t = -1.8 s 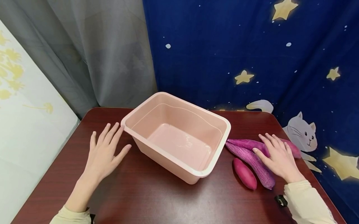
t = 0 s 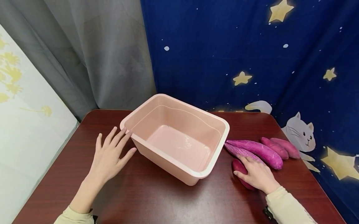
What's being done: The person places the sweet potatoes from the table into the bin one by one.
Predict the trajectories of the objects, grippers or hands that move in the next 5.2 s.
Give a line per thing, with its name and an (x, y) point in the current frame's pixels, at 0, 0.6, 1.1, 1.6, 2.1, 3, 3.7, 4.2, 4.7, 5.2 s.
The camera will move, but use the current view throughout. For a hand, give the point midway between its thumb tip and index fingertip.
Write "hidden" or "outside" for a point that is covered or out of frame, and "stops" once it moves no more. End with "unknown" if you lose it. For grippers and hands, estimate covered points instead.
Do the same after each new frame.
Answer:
small dark red sweet potato: (242, 174) (240, 172) (239, 171) (236, 170) (235, 169) (240, 167) (247, 161) (250, 153) (249, 141) (239, 126)
right hand: (233, 165) (232, 169) (231, 170) (228, 169) (228, 170) (233, 167) (239, 162) (242, 154) (242, 142) (232, 127)

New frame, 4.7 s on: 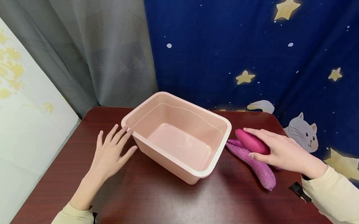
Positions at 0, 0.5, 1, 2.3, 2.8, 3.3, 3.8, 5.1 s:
small dark red sweet potato: (252, 142) (243, 127) (224, 113) (169, 118) (162, 125) (164, 133) (164, 143) (179, 141)
right hand: (245, 143) (235, 127) (219, 115) (166, 121) (160, 128) (162, 136) (165, 147) (161, 141)

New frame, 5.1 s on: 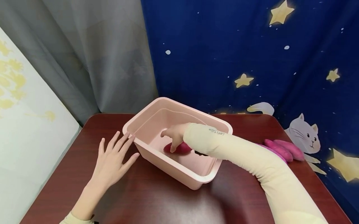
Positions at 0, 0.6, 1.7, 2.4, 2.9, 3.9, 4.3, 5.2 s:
long ridged light purple sweet potato: (257, 167) (257, 167) (257, 167) (257, 167) (257, 167) (260, 167) (259, 169) (265, 165)
right hand: (162, 145) (178, 131) (250, 142) (256, 153) (255, 157) (249, 163) (246, 165) (251, 160)

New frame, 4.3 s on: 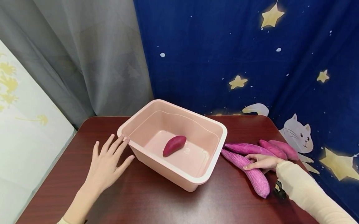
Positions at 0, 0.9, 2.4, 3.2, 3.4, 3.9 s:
long ridged light purple sweet potato: (250, 168) (253, 164) (271, 146) (262, 130) (253, 126) (232, 121)
right hand: (242, 165) (246, 160) (266, 143) (253, 126) (244, 123) (224, 119)

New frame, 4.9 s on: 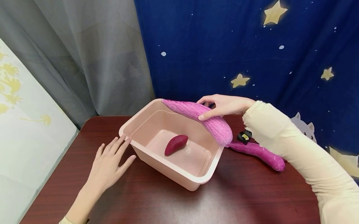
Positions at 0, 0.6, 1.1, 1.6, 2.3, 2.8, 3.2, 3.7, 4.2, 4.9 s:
long ridged light purple sweet potato: (202, 115) (179, 113) (170, 121) (170, 132) (172, 145) (178, 151) (180, 152) (184, 158) stops
right hand: (195, 113) (174, 112) (165, 120) (163, 132) (165, 145) (169, 150) (170, 151) (170, 155) (167, 145) (176, 118)

